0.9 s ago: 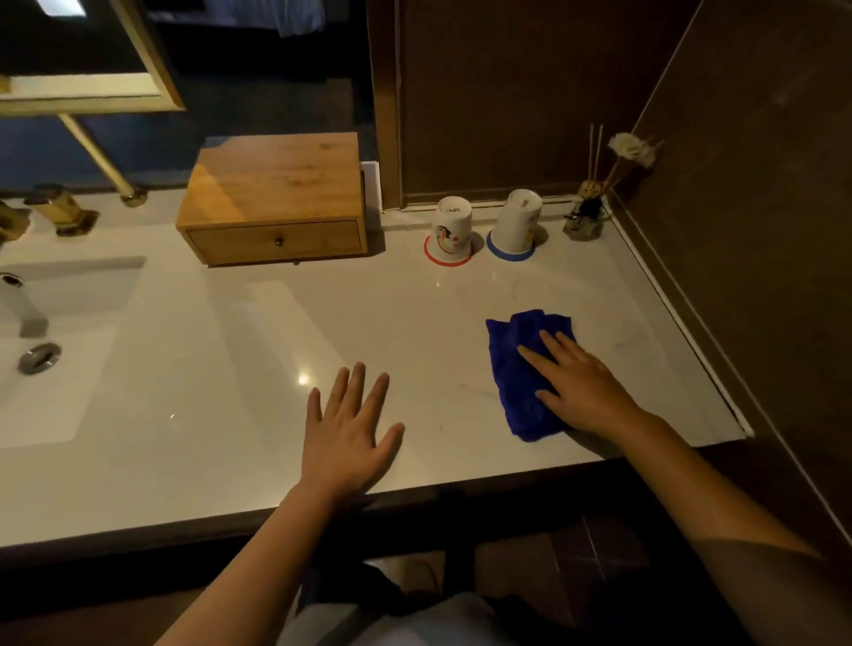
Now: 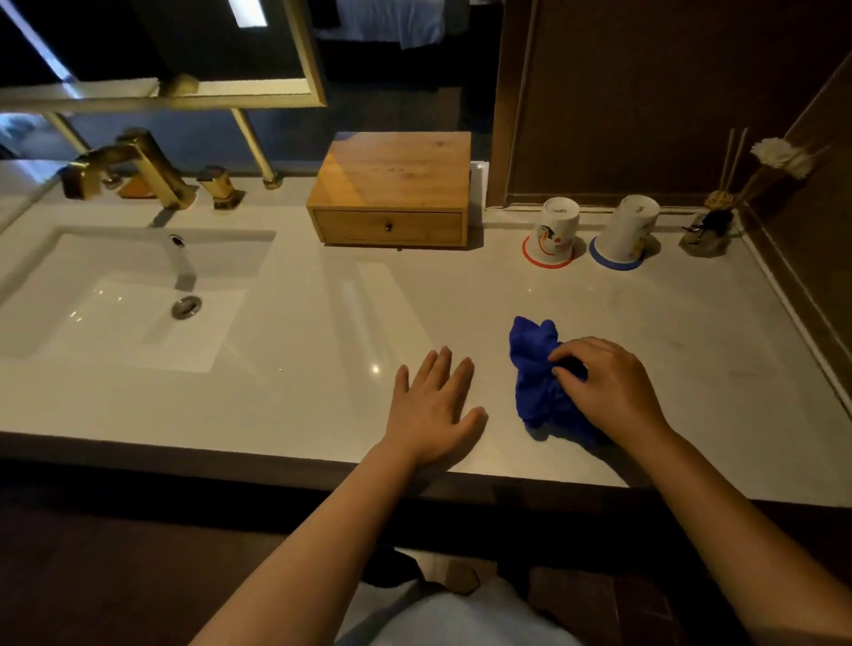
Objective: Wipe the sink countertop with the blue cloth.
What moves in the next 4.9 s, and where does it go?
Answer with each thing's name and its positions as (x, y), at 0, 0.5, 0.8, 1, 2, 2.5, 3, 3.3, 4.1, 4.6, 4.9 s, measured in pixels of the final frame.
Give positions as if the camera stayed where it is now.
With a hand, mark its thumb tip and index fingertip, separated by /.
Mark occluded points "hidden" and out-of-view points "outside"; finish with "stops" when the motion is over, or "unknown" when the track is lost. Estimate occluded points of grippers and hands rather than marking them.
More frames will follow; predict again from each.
blue cloth: (549, 382) (402, 357) (347, 364) (338, 370) (380, 377) (262, 339) (251, 349) (335, 346) (262, 293) (271, 356) (218, 346)
left hand: (481, 403)/(469, 354) (225, 374)/(224, 332) (146, 373)/(159, 339) (145, 376)/(167, 345) (138, 382)/(151, 340) (136, 379)/(146, 337) (141, 380)/(148, 339) stops
right hand: (559, 368)/(551, 358) (415, 347)/(408, 337) (360, 353)/(356, 343) (350, 359)/(349, 348) (344, 363)/(391, 333) (247, 321)/(276, 294) (217, 341)/(268, 306) (303, 327)/(356, 305) (236, 287)/(249, 259) (265, 336)/(278, 315) (206, 330)/(231, 302)

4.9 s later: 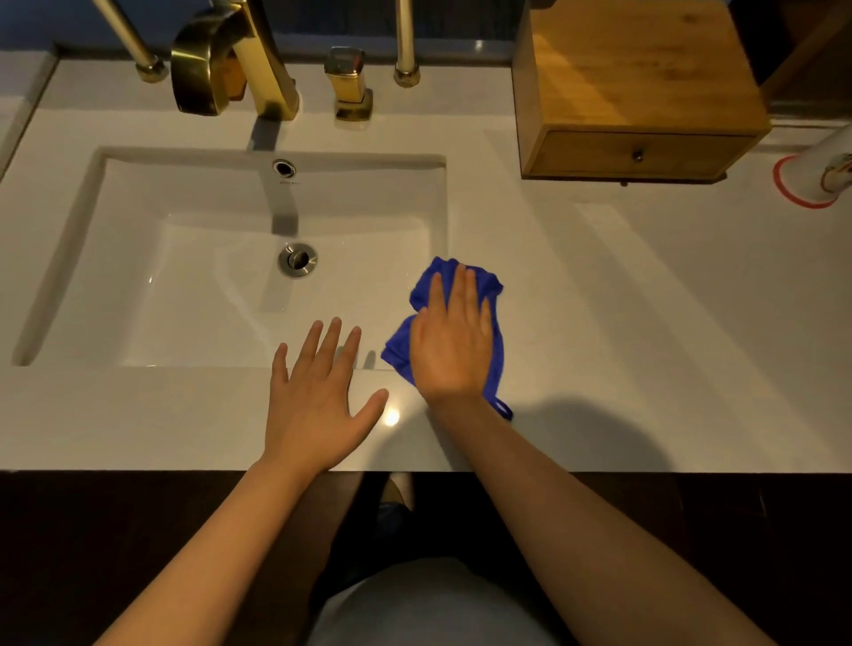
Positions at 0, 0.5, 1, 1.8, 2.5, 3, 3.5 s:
blue cloth: (446, 329) (454, 335) (440, 272) (623, 251) outside outside outside
left hand: (383, 385)/(356, 324) (383, 387)/(355, 325) (381, 388)/(350, 322) (575, 374)/(546, 308) (702, 357)/(661, 300) (694, 357)/(650, 297) (715, 360)/(658, 301)
right hand: (428, 310)/(449, 269) (445, 354)/(432, 319) (455, 282)/(451, 275) (651, 272)/(646, 244) outside outside outside

